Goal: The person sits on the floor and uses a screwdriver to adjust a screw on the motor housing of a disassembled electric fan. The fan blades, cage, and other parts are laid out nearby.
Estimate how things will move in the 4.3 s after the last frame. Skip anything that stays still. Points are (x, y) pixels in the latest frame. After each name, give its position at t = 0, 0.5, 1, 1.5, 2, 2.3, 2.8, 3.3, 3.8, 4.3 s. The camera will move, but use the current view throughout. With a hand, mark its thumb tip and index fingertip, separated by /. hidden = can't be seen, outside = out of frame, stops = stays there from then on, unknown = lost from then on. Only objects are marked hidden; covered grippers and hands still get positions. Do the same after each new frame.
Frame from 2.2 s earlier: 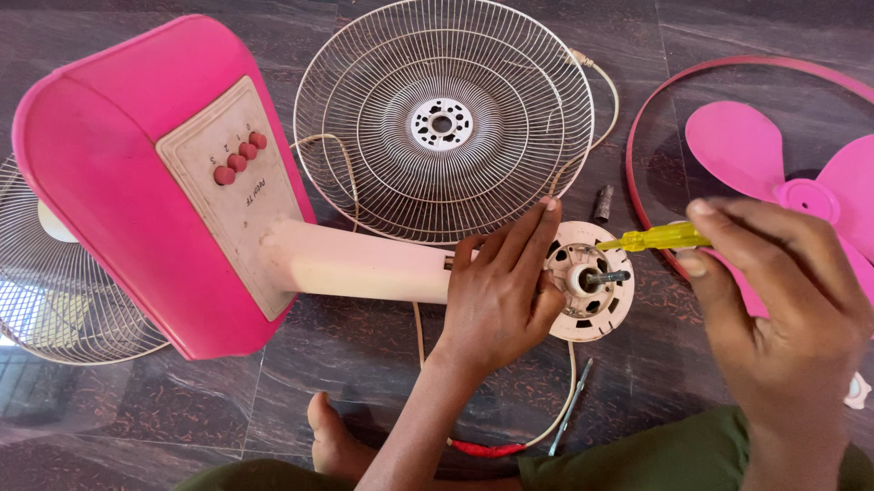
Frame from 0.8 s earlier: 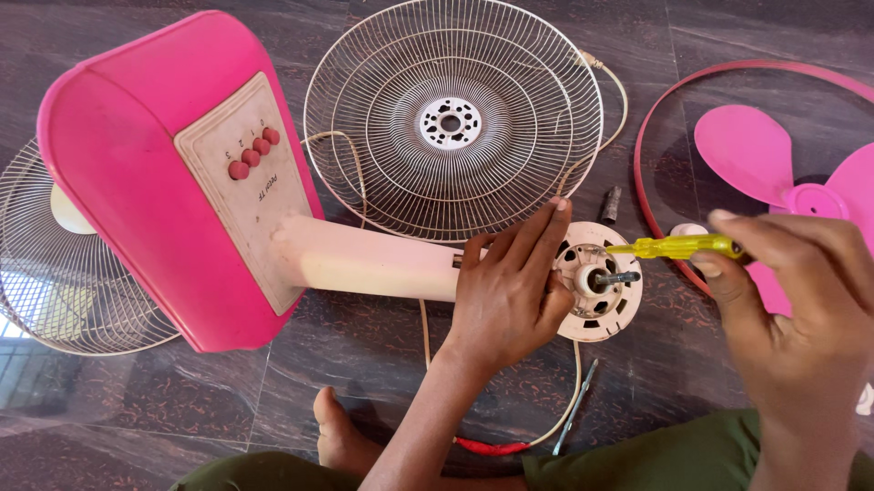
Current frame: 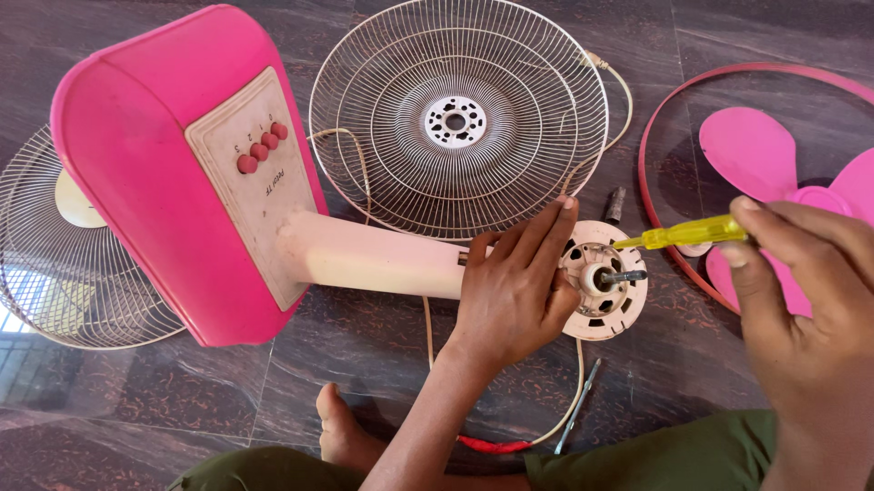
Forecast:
right hand: (730, 248)/(747, 215) (722, 251)/(762, 221) (718, 248)/(744, 223) (722, 246)/(748, 224) (714, 251)/(743, 233) (715, 248)/(745, 229) (714, 253)/(742, 227) (704, 249)/(754, 239) (707, 248)/(735, 220) (699, 247)/(732, 230)

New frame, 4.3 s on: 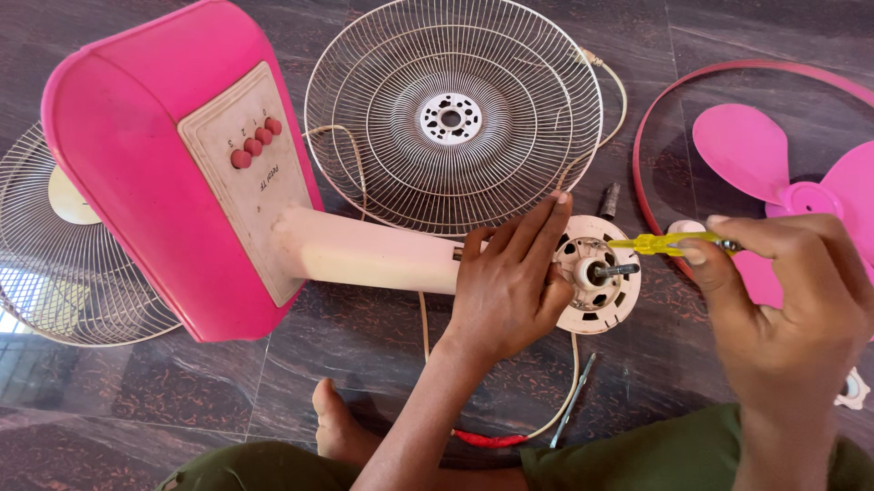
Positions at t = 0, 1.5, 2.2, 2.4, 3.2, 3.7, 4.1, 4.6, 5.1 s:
right hand: (693, 243)/(726, 225) (687, 239)/(708, 210) (710, 233)/(730, 209) (722, 231)/(733, 206) (710, 247)/(728, 209) (698, 235)/(722, 200) (697, 242)/(715, 204) (695, 236)/(716, 200) (693, 239)/(709, 204)

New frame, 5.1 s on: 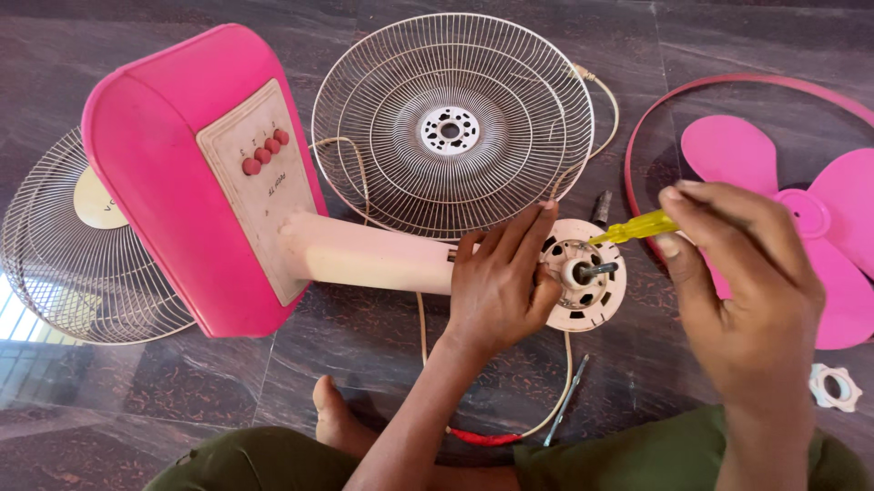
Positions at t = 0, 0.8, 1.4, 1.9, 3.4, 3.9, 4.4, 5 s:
right hand: (661, 235)/(672, 202) (635, 225)/(651, 185) (649, 234)/(674, 181) (637, 224)/(665, 189) (647, 228)/(665, 181) (646, 212)/(677, 182) (648, 217)/(683, 195) (660, 221)/(684, 186)

